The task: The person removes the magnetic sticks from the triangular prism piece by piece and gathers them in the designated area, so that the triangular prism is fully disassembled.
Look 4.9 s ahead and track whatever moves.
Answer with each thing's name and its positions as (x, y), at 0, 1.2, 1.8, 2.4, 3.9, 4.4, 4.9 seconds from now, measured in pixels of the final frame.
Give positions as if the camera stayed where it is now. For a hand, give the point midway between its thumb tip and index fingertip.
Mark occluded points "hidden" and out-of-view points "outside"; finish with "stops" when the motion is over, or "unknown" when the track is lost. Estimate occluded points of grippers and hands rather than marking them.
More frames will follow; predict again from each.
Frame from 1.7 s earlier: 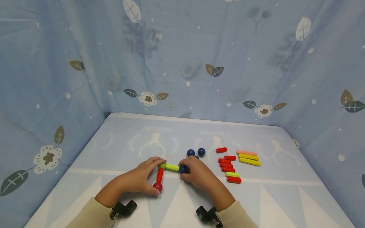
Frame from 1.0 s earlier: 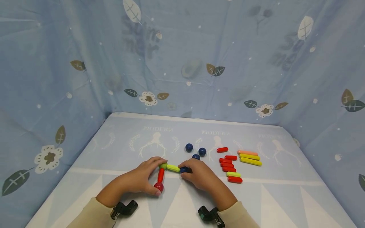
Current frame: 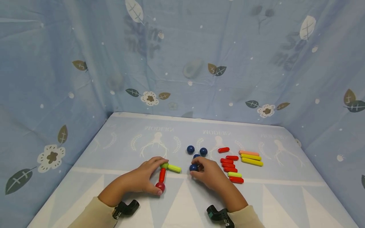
dark blue magnetic ball: (193, 168) (207, 160) (207, 161) (206, 162) stops
right hand: (188, 169) (204, 158) (204, 158) (207, 156) (173, 171) stops

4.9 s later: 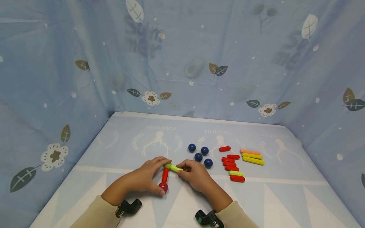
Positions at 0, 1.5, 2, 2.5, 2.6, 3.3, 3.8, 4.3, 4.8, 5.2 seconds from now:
lime green magnetic stick: (177, 169) (193, 176) (207, 173) (219, 172) (222, 173) (238, 175) (239, 180) stops
right hand: (175, 171) (192, 177) (205, 174) (219, 173) (222, 173) (238, 175) (239, 179) (240, 182) stops

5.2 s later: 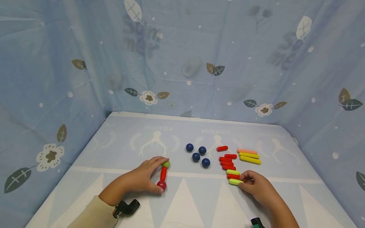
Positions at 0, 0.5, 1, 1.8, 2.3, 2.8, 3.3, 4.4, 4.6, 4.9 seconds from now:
green magnetic ball: (166, 164) (169, 164) (170, 167) (178, 169) (183, 177) (185, 182) stops
red magnetic stick: (164, 174) (164, 175) (164, 176) (168, 176) (172, 179) (173, 182) stops
left hand: (165, 175) (163, 175) (162, 177) (163, 182) (162, 184) stops
right hand: (238, 183) (240, 174) (236, 170) (200, 176) (184, 175) (178, 184) stops

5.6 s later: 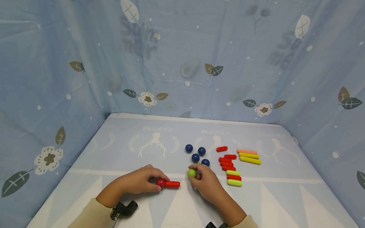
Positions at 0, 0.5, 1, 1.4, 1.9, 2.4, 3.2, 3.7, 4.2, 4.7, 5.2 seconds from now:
right hand: (186, 174) (188, 172) (189, 171) (190, 170) (190, 170) (190, 169) (173, 188) stops

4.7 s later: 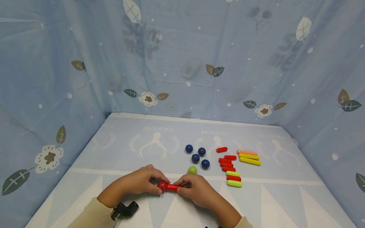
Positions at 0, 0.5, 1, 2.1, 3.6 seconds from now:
red magnetic stick: (174, 187) (173, 188) (175, 187) (223, 139) (221, 147)
right hand: (173, 189) (173, 190) (175, 187) (224, 139) (223, 145)

